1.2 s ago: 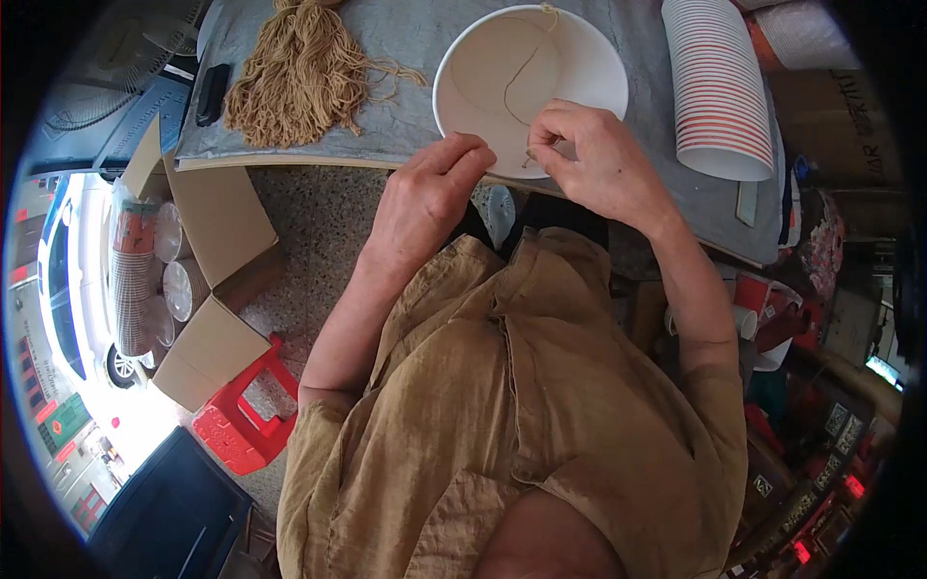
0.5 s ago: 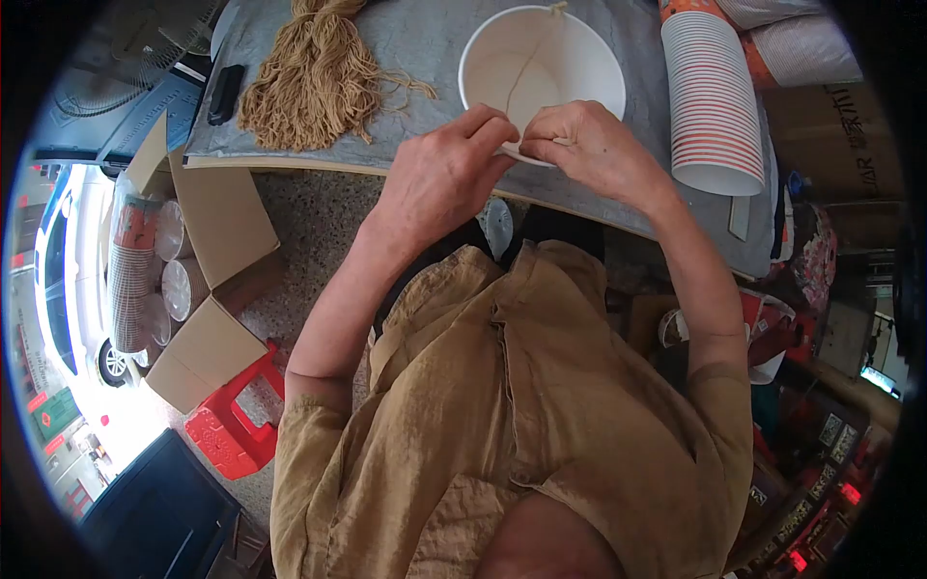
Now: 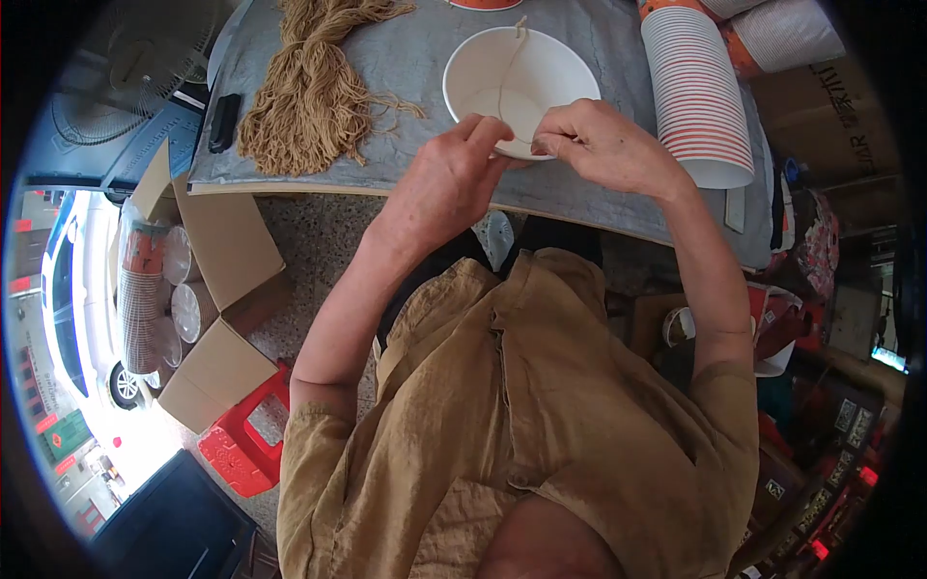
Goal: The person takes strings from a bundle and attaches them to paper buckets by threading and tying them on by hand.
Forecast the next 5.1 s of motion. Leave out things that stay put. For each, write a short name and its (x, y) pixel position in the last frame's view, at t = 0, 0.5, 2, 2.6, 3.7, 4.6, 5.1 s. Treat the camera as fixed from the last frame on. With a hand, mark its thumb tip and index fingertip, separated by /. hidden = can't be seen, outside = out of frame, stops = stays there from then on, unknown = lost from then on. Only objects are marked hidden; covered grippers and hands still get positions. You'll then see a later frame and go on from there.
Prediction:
orange paper bucket with white inside: (521, 91) (541, 95) (535, 92) (538, 85) (554, 87) stops
single tan string: (503, 87) (529, 92) (541, 102) (561, 79) (563, 85) (569, 89) (571, 93)
left hand: (505, 160)/(505, 143) (519, 163)/(540, 155) (541, 158)/(537, 156) (558, 139)/(554, 136) (535, 131)/(541, 128) (548, 140)/(550, 130) (546, 144)/(553, 135)
right hand: (549, 145)/(552, 148) (560, 149)/(550, 145) (571, 184)/(579, 178) (569, 174)/(578, 169) (706, 316)/(708, 315) (699, 320)/(697, 319) (694, 321)/(694, 320)

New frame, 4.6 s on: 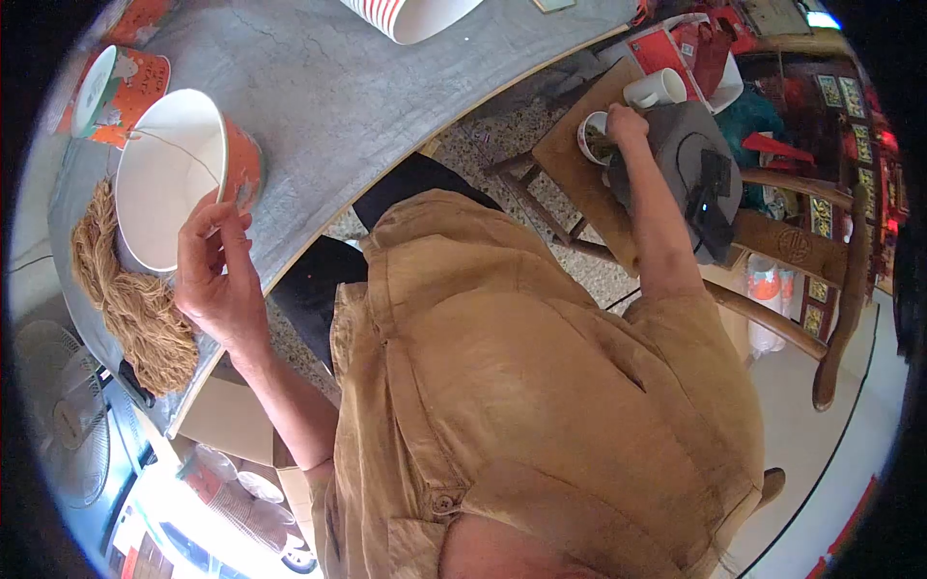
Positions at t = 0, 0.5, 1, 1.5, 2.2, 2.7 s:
small yellowish-brown piece: hidden hidden hidden hidden (606, 128) (560, 171)
right hand: (614, 116)/(612, 115) (610, 122)/(610, 119) (607, 122)/(609, 120) (609, 126)/(608, 121) (610, 118)/(616, 114) (572, 187)/(571, 173)

